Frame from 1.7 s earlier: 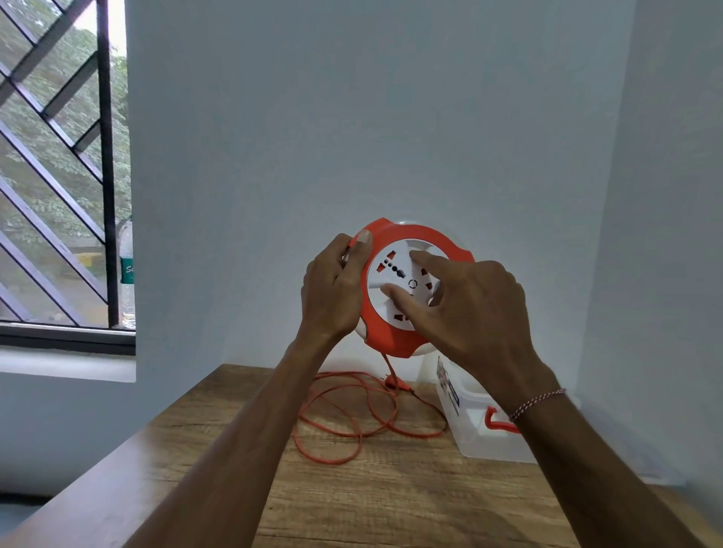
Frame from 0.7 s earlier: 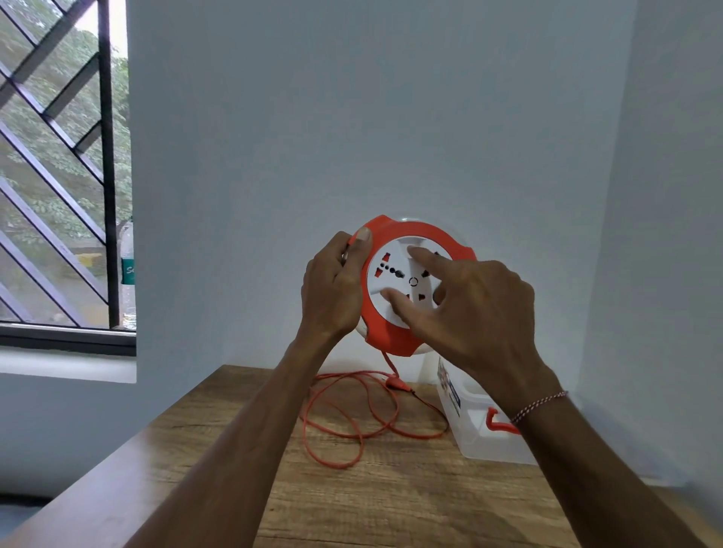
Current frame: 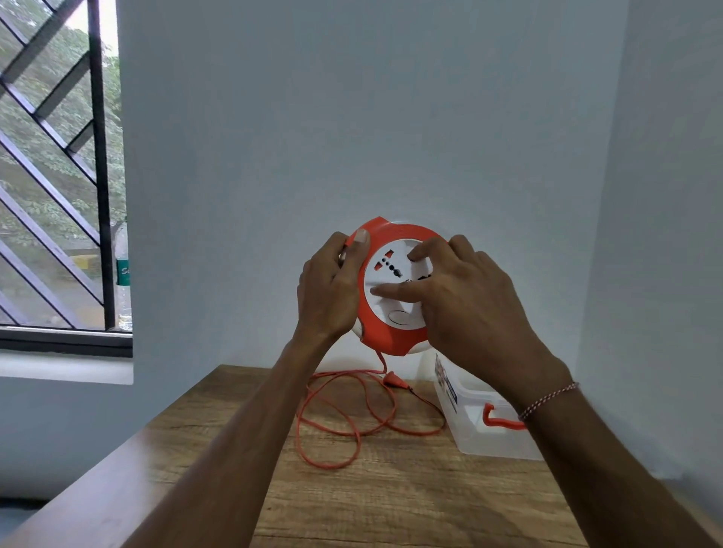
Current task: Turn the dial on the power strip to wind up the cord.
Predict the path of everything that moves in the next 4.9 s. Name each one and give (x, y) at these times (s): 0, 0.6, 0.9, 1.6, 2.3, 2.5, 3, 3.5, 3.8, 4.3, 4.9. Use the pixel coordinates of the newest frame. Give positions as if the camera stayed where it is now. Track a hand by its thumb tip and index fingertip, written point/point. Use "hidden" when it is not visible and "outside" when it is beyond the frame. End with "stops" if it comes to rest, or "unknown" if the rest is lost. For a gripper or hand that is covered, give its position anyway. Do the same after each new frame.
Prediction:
right hand: (410, 331)/(385, 285) (388, 295)/(400, 264) (406, 331)/(376, 293) (402, 325)/(388, 272) (378, 286)/(411, 256) (384, 284)/(410, 260) (398, 327)/(376, 280) (379, 297)/(404, 249) (384, 284)/(415, 259) (409, 315)/(377, 276) (381, 286)/(410, 255)

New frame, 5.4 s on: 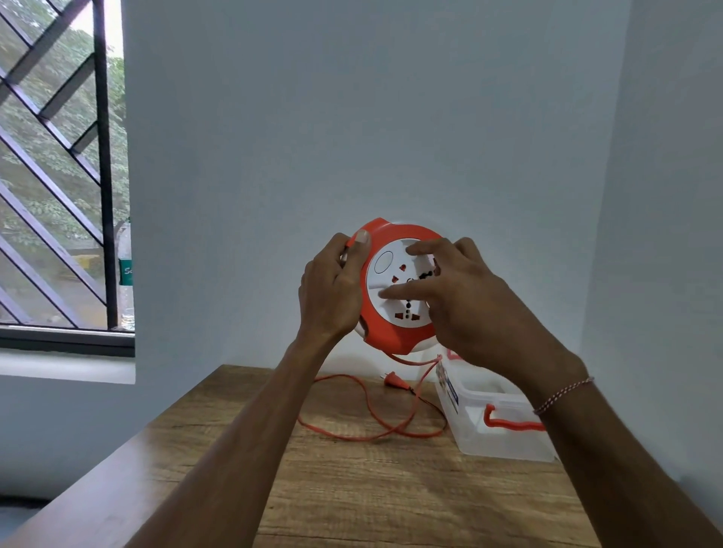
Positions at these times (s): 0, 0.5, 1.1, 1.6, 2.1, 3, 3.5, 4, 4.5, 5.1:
right hand: (419, 315)/(389, 284) (403, 324)/(390, 273) (391, 289)/(407, 259) (413, 333)/(379, 287) (406, 325)/(385, 276) (408, 328)/(376, 276) (382, 291)/(409, 254) (409, 306)/(388, 280) (406, 320)/(382, 269) (379, 293)/(414, 255)

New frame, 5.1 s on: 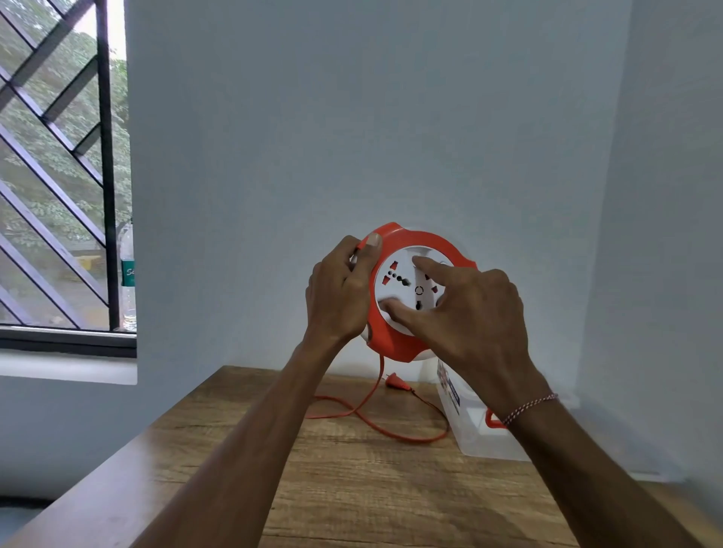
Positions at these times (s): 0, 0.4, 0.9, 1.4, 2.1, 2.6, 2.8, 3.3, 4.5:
left hand: (375, 233)/(373, 263) (363, 231)/(369, 255) (369, 236)/(371, 257) (368, 235)/(375, 255) (359, 230)/(369, 246) (367, 233)/(373, 250) (365, 231)/(375, 252) (364, 230)/(374, 251) (366, 232)/(378, 247)
right hand: (382, 295)/(417, 256) (412, 294)/(408, 274) (419, 348)/(391, 296) (401, 316)/(398, 266) (416, 309)/(391, 282) (400, 315)/(398, 262) (387, 290)/(419, 252) (412, 300)/(399, 277) (389, 289)/(421, 257)

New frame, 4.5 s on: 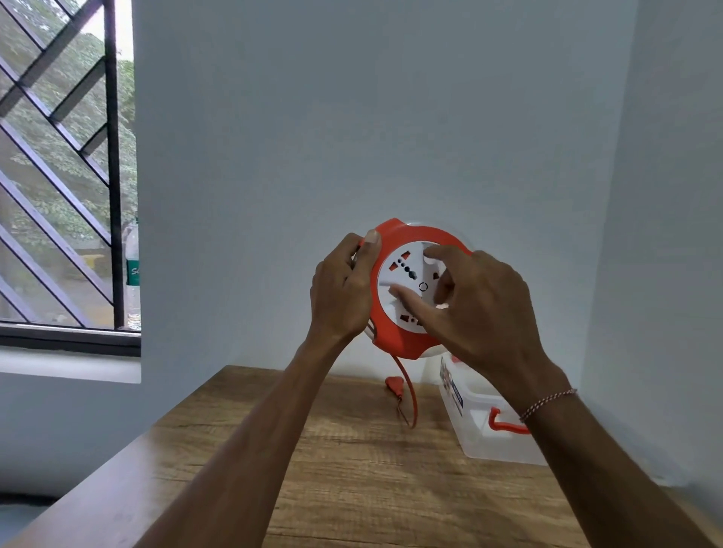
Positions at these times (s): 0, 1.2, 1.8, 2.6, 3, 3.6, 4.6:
left hand: (371, 233)/(383, 248) (370, 235)/(382, 253) (364, 233)/(374, 248) (370, 236)/(376, 260) (367, 232)/(376, 257) (372, 235)/(381, 260) (376, 238)/(382, 264)
right hand: (394, 290)/(426, 259) (390, 290)/(421, 256) (417, 323)/(394, 285) (390, 307)/(414, 258) (420, 343)/(396, 308) (416, 337)/(397, 282) (397, 306)/(416, 263)

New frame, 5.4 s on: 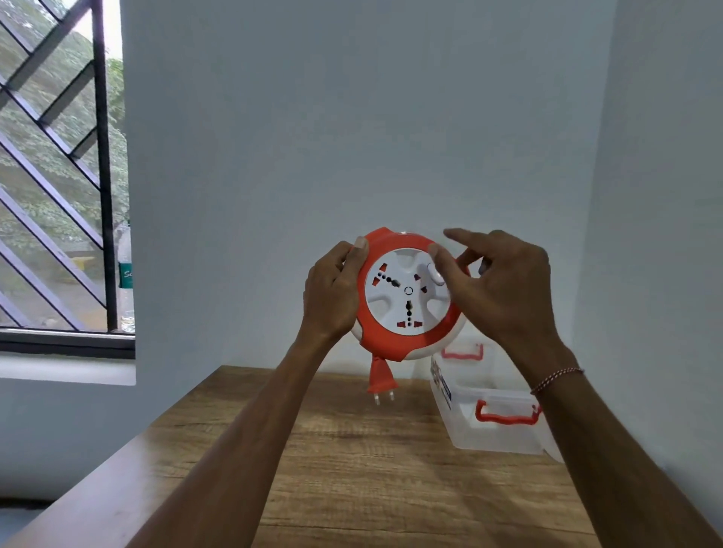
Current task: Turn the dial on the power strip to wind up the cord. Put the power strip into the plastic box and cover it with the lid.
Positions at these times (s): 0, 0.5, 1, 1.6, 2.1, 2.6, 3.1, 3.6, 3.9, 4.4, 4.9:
red and white round power strip reel: (408, 293) (440, 295) (499, 305) (524, 304) (489, 316) (459, 316) (422, 333) (402, 398) (399, 419) (397, 425) (399, 427)
clear plastic box with red handles: (488, 403) (488, 403) (488, 403) (485, 405) (419, 422) (392, 429) (417, 445) stops
left hand: (359, 240)/(370, 264) (379, 248)/(395, 265) (415, 282)/(432, 304) (465, 396)/(470, 384) (369, 370)/(349, 390) (324, 381)/(327, 351) (343, 369)/(354, 354) (329, 362)/(346, 354) (327, 363)/(344, 355) (327, 368)/(343, 356) (444, 362)/(426, 333)
right hand: (436, 245)/(450, 226) (456, 292)/(460, 280) (515, 292)/(522, 290) (539, 289)/(545, 288) (504, 301)/(509, 300) (480, 295)/(480, 297) (435, 305)/(439, 305) (409, 373)/(417, 370) (397, 394)/(406, 394) (398, 398)/(441, 408) (539, 425)/(524, 382)

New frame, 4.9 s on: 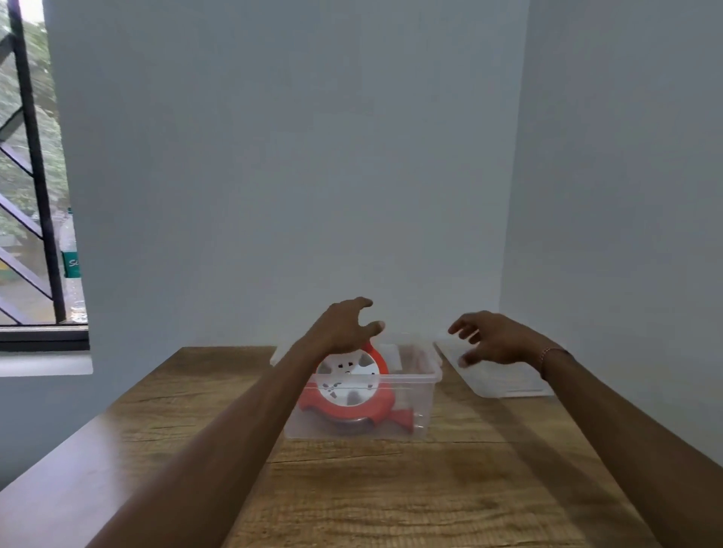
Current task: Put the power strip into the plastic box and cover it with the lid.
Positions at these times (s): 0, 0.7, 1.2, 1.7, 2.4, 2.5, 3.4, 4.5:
clear plastic lid: (500, 373) (495, 359) (450, 294) (398, 258) (352, 341) (353, 345) stops
left hand: (383, 321)/(369, 299) (446, 321)/(433, 304) (398, 272)/(376, 259) (315, 236)/(310, 235) (291, 333)/(285, 340) (290, 340)/(286, 344) (292, 337)/(283, 348) (299, 357)/(286, 340)
right hand: (461, 366)/(451, 334) (500, 384)/(498, 374) (494, 312)/(482, 300) (465, 237)/(481, 223) (419, 335)/(417, 338) (425, 339)/(422, 343) (414, 337)/(417, 362) (421, 349)/(409, 339)

